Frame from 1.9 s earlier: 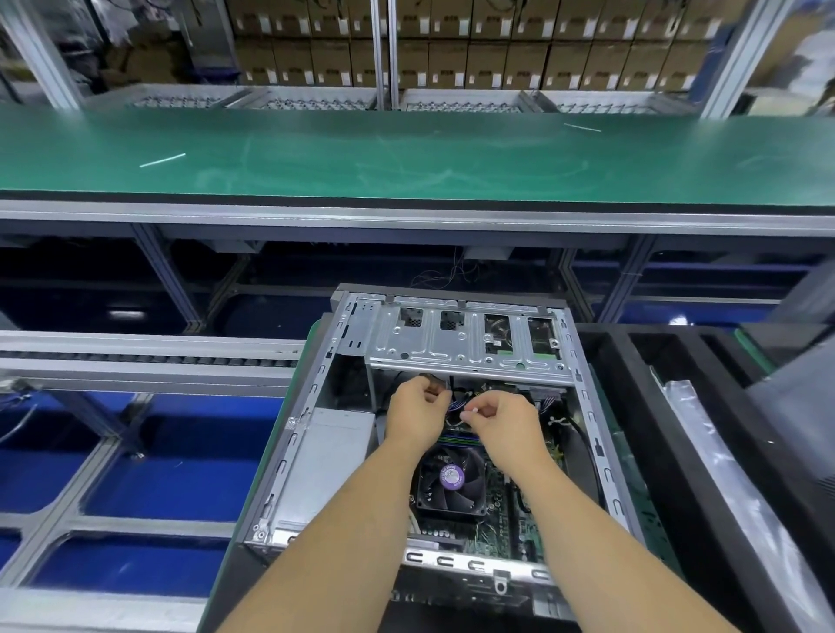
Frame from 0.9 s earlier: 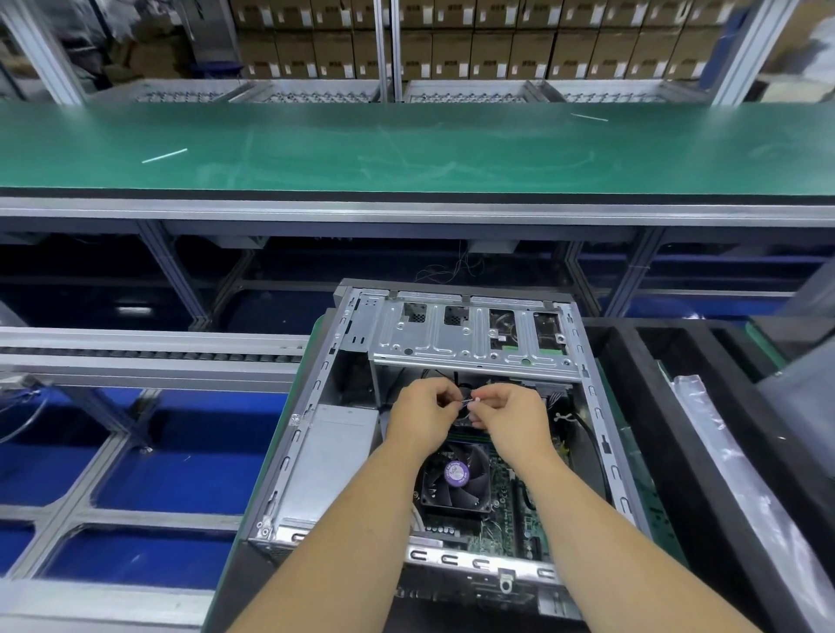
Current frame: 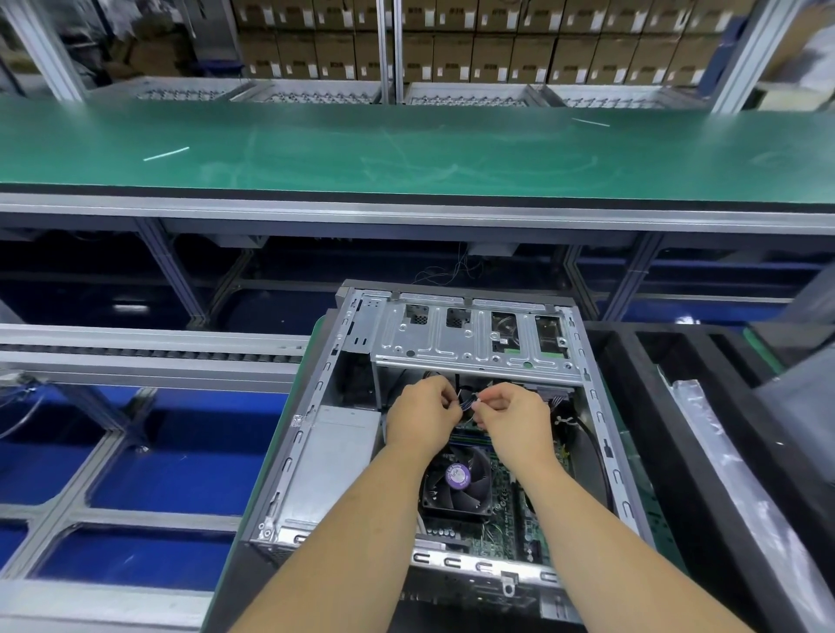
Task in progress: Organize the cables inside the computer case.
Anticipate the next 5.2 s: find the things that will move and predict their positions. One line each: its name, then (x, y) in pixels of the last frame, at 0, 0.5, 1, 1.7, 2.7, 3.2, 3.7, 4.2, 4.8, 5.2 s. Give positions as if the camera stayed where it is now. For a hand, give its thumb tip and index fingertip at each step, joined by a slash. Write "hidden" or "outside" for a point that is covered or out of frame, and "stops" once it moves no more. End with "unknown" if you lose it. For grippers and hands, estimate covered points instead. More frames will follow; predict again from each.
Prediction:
white zip tie: (470, 402) (469, 401) (477, 382) (454, 397) (460, 414) (462, 412) (464, 410) (466, 408) (468, 402) (469, 401)
left hand: (454, 402)/(455, 400) (454, 403)/(459, 399) (447, 419)/(445, 402) (446, 398)/(438, 394) (444, 417)/(438, 422) (441, 411)/(439, 416) (443, 404)/(441, 399) (454, 403)/(461, 400) (458, 400)/(461, 400) (461, 403)/(462, 401)
right hand: (475, 404)/(475, 400) (473, 406)/(475, 399) (505, 376)/(510, 371) (470, 405)/(473, 439) (474, 427)/(477, 429) (462, 427)/(450, 421) (458, 426)/(448, 424) (475, 415)/(467, 414) (475, 406)/(469, 409) (473, 403)/(468, 411)

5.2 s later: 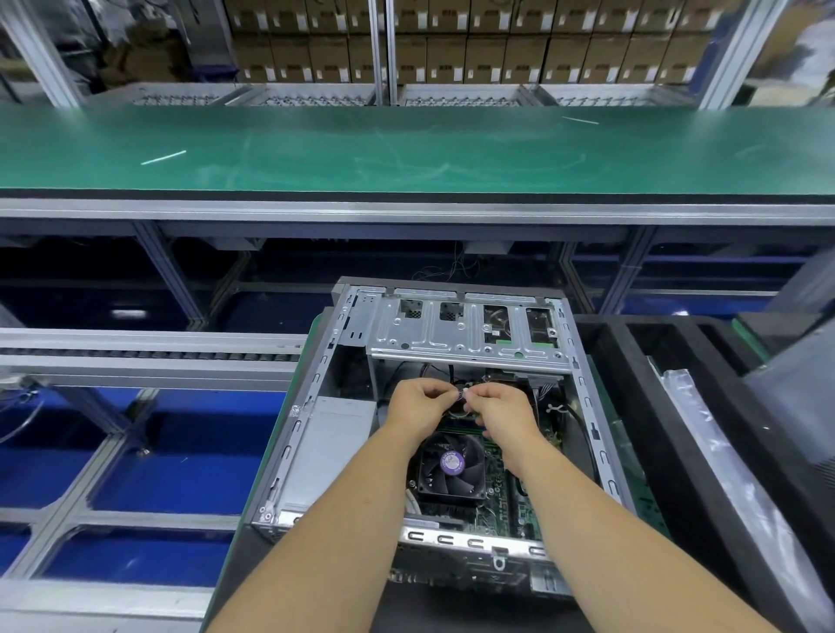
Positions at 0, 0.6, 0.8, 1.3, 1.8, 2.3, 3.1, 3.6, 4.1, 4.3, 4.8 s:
right hand: (467, 394)/(462, 400) (467, 399)/(460, 407) (464, 398)/(462, 402) (468, 400)/(463, 396) (470, 397)/(465, 395) (469, 398)/(465, 397) (461, 394)/(456, 401) (467, 401)/(464, 406) (470, 412)/(477, 409) (472, 408)/(480, 408) (470, 410)/(470, 417)

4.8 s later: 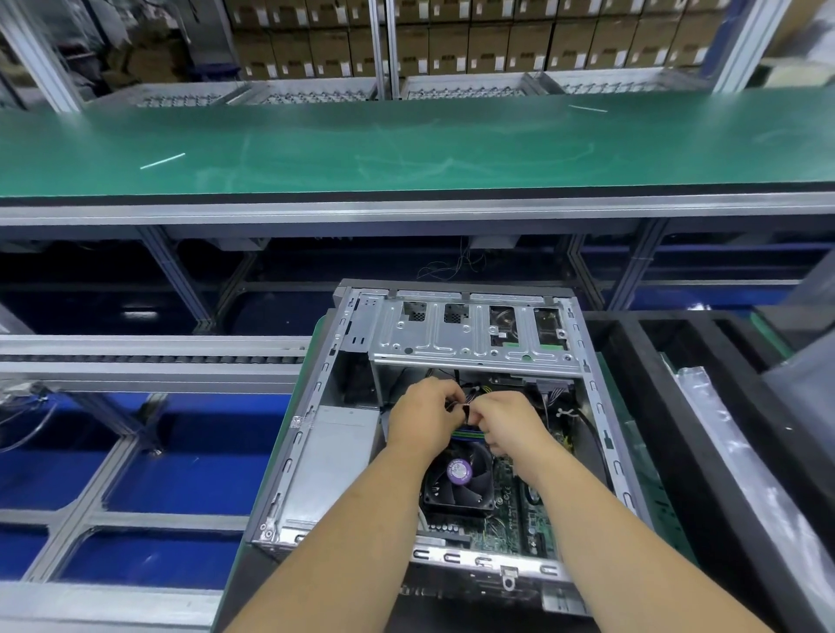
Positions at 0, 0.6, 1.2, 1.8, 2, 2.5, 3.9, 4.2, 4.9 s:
red-handled cutting pliers: hidden hidden hidden (614, 610) (623, 584) (628, 581) (488, 477) (485, 467) (485, 446)
left hand: (460, 407)/(463, 402) (462, 403)/(458, 408) (462, 419)/(459, 419) (448, 408)/(441, 410) (443, 415)/(440, 418) (445, 415)/(442, 418) unknown
right hand: (476, 416)/(476, 424) (470, 402)/(476, 412) (446, 424)/(460, 450) (647, 536)/(660, 516) (619, 563)/(647, 543) (664, 593)/(660, 562) (480, 436)/(489, 456) (472, 428)/(489, 449) (473, 417)/(479, 435)

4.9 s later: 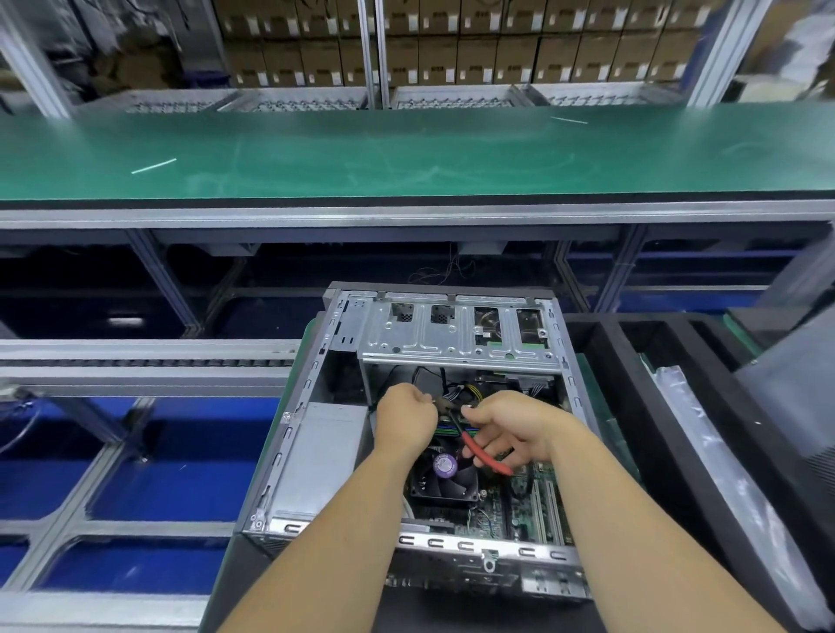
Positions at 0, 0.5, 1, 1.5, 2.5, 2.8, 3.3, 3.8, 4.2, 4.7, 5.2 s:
white zip tie: hidden hidden hidden hidden (557, 430) (612, 436) (668, 470) outside hidden hidden hidden
red-handled cutting pliers: (470, 440) (467, 435) (469, 436) (473, 441) (599, 560) (610, 573) stops
left hand: (420, 396)/(424, 414) (424, 408)/(428, 408) (417, 395)/(425, 404) (423, 396)/(432, 404) (552, 403)/(558, 413) (602, 429)/(614, 441) (669, 453)/(686, 462) (460, 427)/(459, 475) (398, 461)/(390, 432) (432, 470)/(415, 461) (734, 414)/(708, 387)
right hand: (459, 413)/(464, 430) (456, 401)/(468, 429) (459, 405)/(466, 436) (461, 419)/(460, 440) (593, 545)/(629, 550) (677, 480)/(662, 499) (655, 470)/(657, 448) (611, 459)/(595, 504) (572, 475)/(598, 440) (609, 453)/(605, 438) (798, 413)/(825, 401)

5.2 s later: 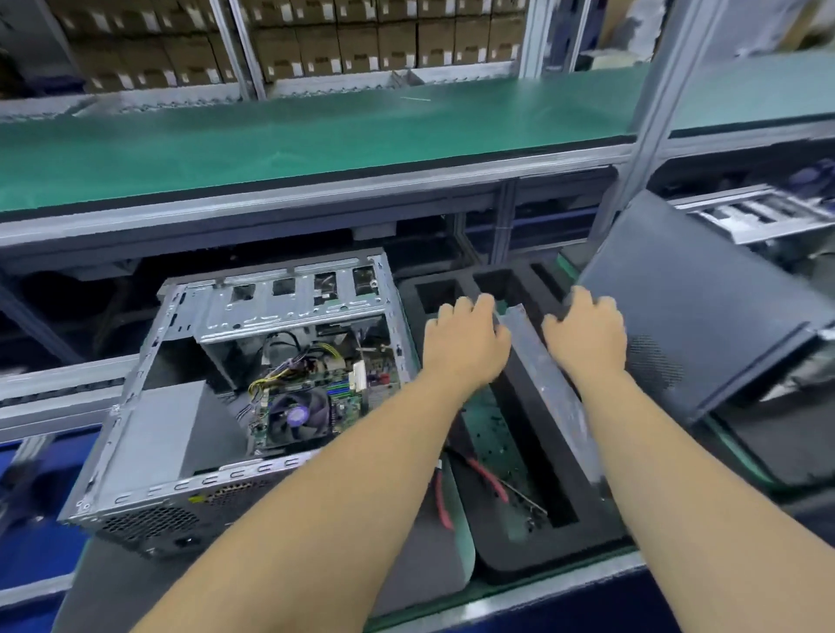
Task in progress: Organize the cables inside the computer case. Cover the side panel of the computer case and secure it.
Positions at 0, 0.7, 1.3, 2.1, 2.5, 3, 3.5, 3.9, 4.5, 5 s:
clear plastic air cushion bag: (551, 388) (551, 381) (499, 248) (215, 310) (196, 254) (237, 348) (282, 329) (289, 379) (269, 357) (279, 385)
left hand: (498, 324)/(487, 307) (526, 343)/(517, 331) (494, 287)/(470, 284) (222, 307)/(267, 295) (169, 252)/(208, 250) (155, 266)/(118, 297) (236, 265)/(143, 256) (236, 337)/(239, 316) (207, 319)/(131, 307) (236, 356)/(240, 361)
right hand: (554, 315)/(575, 302) (543, 402)/(552, 390) (538, 287)/(537, 288) (193, 403)/(207, 260) (256, 306)/(253, 292) (255, 413)/(244, 359) (324, 376)/(314, 352) (311, 428)/(320, 393) (335, 424)/(302, 341) (266, 379)/(249, 340)

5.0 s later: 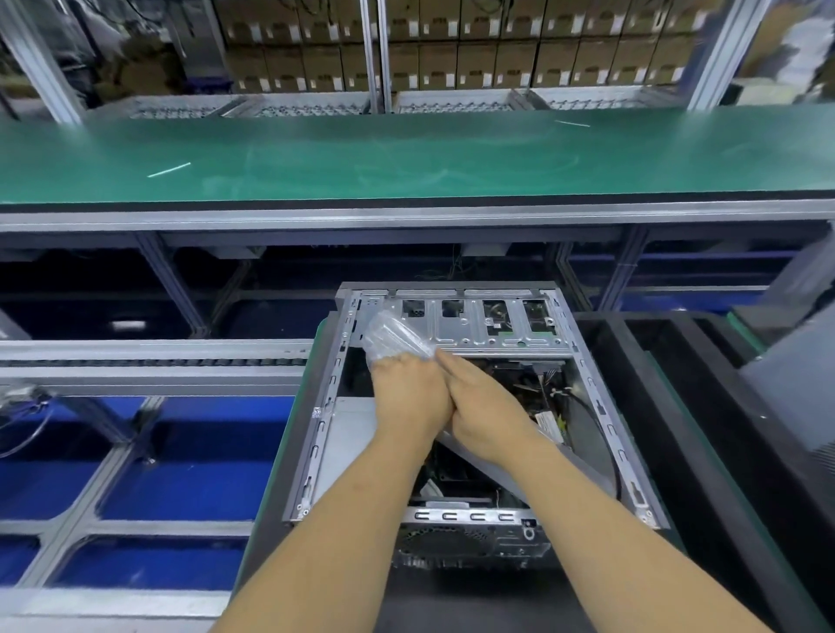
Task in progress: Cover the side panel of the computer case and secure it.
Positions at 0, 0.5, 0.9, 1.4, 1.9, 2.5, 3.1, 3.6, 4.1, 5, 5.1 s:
clear plastic air cushion bag: (450, 411) (481, 450) (483, 444) (472, 433) (463, 427) (464, 429) (461, 422) stops
gray metal side panel: (802, 389) (802, 389) (802, 389) (802, 389) (802, 389) (802, 389) (802, 389) (802, 389) outside outside outside
left hand: (422, 376)/(418, 380) (427, 409)/(425, 401) (436, 389)/(430, 382) (451, 405)/(431, 376) (402, 369)/(384, 357) (409, 403)/(393, 391) (568, 387)/(572, 395) (775, 421)/(760, 402) outside/(829, 424) (769, 408)/(765, 394) (760, 400)/(759, 389)
right hand: (448, 405)/(432, 361) (455, 418)/(448, 376) (462, 409)/(486, 412) (516, 509)/(543, 496) (543, 477)/(538, 468) (538, 512)/(549, 492) (586, 420)/(568, 419) (785, 437)/(792, 388) outside outside outside

